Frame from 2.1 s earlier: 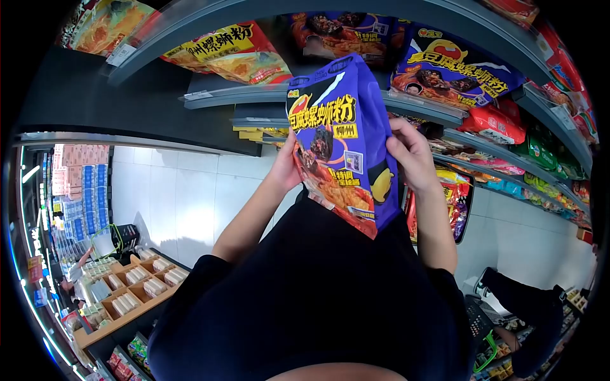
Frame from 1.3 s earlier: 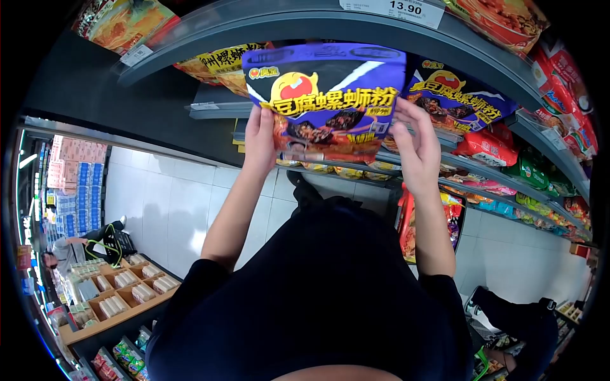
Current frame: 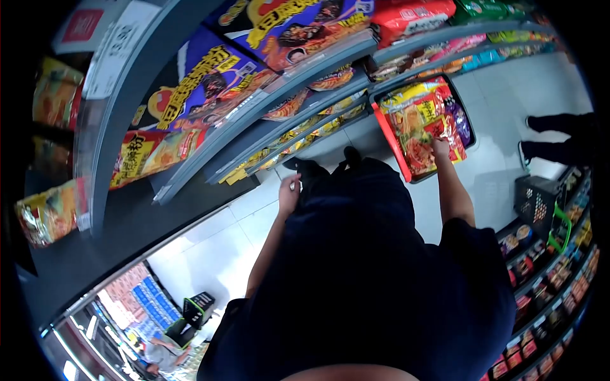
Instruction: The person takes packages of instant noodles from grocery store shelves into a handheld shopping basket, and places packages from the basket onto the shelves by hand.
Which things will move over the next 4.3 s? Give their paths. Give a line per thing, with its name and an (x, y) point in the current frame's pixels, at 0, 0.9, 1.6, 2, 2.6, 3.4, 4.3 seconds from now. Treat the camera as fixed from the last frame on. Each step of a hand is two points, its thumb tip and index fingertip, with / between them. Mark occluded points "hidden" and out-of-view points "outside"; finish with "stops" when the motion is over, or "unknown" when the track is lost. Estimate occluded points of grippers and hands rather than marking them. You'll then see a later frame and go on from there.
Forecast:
red and yellow noodle bag with black lettering: (424, 129) (420, 130) (240, 191) (204, 220) (164, 221) hidden (70, 57)
left hand: (296, 180)/(298, 178) (298, 194)/(298, 191) (236, 233)/(211, 189) (184, 243)/(187, 232) (158, 271)/(148, 245) unknown
right hand: (433, 139)/(433, 138) (419, 154)/(427, 146) (218, 229)/(212, 204) (216, 225)/(204, 208) (173, 241)/(160, 216) (425, 49)/(443, 24) (439, 134)/(443, 140)

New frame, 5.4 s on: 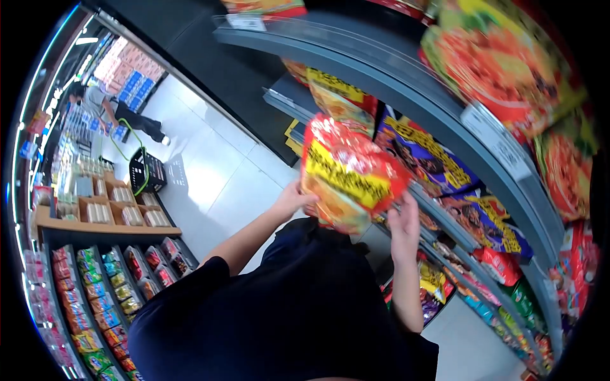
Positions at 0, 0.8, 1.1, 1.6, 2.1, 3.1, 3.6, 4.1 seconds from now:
red noodle bag with yellow title band: (351, 176) (249, 63) (260, 64) (288, 75) stops
yellow noodle bag: hidden hidden hidden hidden (427, 280) (447, 268) (312, 172) (308, 128)
left hand: (319, 197)/(318, 177) (264, 72)/(265, 60) (277, 71)/(279, 59) (271, 81)/(275, 72) (279, 213)/(280, 213) (355, 220)/(373, 208) (285, 160)/(293, 145) (284, 124)/(288, 121)
right hand: (389, 211)/(400, 189) (291, 87)/(302, 72) (291, 99)/(299, 78) (336, 175)/(337, 160) (418, 295)/(419, 292) (398, 318)/(406, 311) (324, 186)/(319, 164) (315, 142)/(325, 135)

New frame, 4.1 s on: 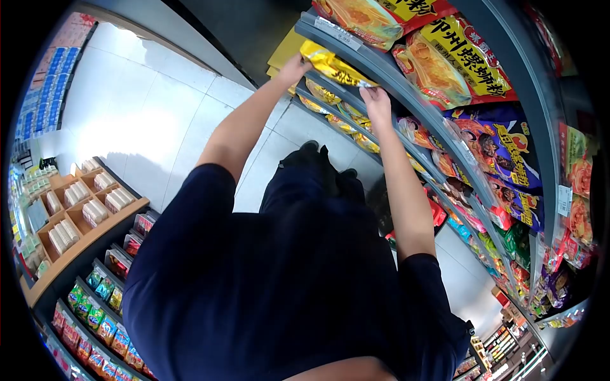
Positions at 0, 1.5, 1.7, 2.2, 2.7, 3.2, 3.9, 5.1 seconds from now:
red and yellow noodle bag with metallic lettering: hidden (418, 221) (418, 221) (418, 221) (418, 221) (418, 221) (424, 220) (431, 161)
left hand: (312, 62)/(314, 56) (329, 45)/(326, 35) (330, 52)/(326, 43) (313, 60)/(311, 54) (311, 147)/(306, 147) (384, 185)/(374, 186) (330, 169)/(316, 173) (421, 159)/(419, 146)
right hand: (360, 89)/(368, 80) (371, 206)/(371, 201) (365, 218)/(364, 213) (363, 217)/(362, 213) (380, 228)/(380, 223) (432, 251)/(432, 246) (425, 235)/(430, 233) (504, 201)/(502, 186)

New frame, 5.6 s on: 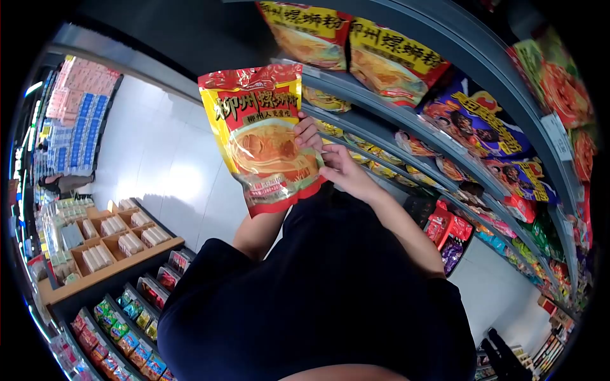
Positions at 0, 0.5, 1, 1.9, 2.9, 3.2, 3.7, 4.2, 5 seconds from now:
black shopping basket with red handle: (440, 233) (440, 233) (440, 233) (440, 233) (445, 243) (445, 249) (454, 258) (447, 251) (449, 254)
left hand: (288, 120)/(301, 118) (262, 108)/(291, 107) unknown
right hand: (321, 169)/(321, 148) (313, 187)/(303, 169) (509, 41)/(523, 35) (515, 20)/(537, 26) (427, 255)/(437, 257) (424, 264)/(434, 260) (365, 293)/(366, 292) (342, 303)/(341, 301) (415, 321)/(415, 318)

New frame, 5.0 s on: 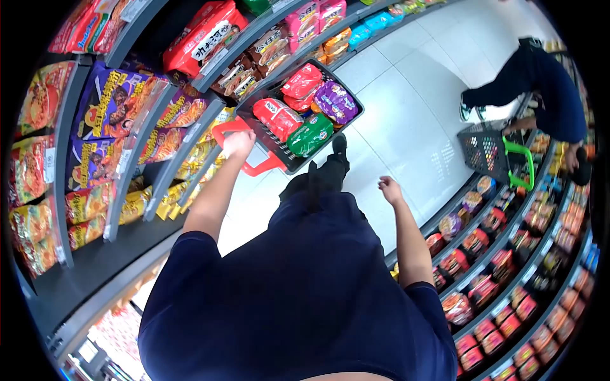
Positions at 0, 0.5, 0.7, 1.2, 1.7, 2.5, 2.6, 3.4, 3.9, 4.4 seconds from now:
green noodle multipack: (310, 135) (310, 135) (312, 135) (318, 108) (322, 35) outside outside outside outside outside
left hand: (252, 132)/(247, 138) (296, 138)/(285, 144) (297, 142)/(291, 151) (314, 118)/(309, 121) (280, 23)/(284, 20) outside/(370, 6) outside (320, 3)/(295, 14) outside outside
right hand: (381, 184)/(381, 179) (431, 169)/(429, 167) (446, 175)/(443, 174) (379, 94)/(371, 78) (356, 43)/(337, 31) outside outside outside outside outside

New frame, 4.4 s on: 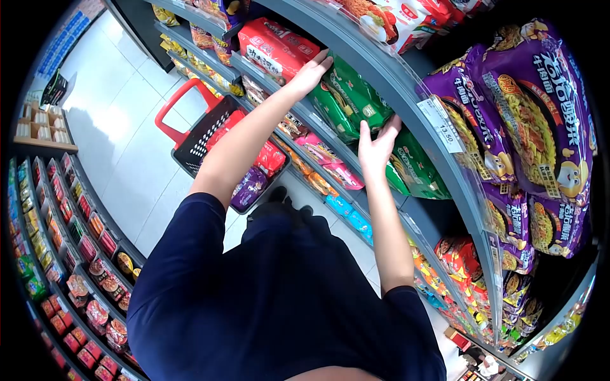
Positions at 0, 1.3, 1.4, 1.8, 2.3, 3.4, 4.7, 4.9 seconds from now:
red noodle multipack with white label: (224, 131) (224, 131) (224, 131) (224, 131) (224, 131) (224, 131) (219, 172) (231, 180)
left hand: (331, 58)/(331, 50) (249, 219)/(245, 220) (230, 255)/(228, 257) (216, 254)/(216, 253) (191, 226)/(192, 227) (211, 157)/(203, 155) (203, 211)/(209, 206) (188, 183)/(194, 180)
right hand: (364, 123)/(399, 107) (338, 250)/(337, 248) (344, 258)/(345, 257) (316, 213)/(315, 209) (292, 239)/(293, 235) (261, 281)/(262, 278) (237, 172)/(232, 172) (242, 166)/(239, 166)

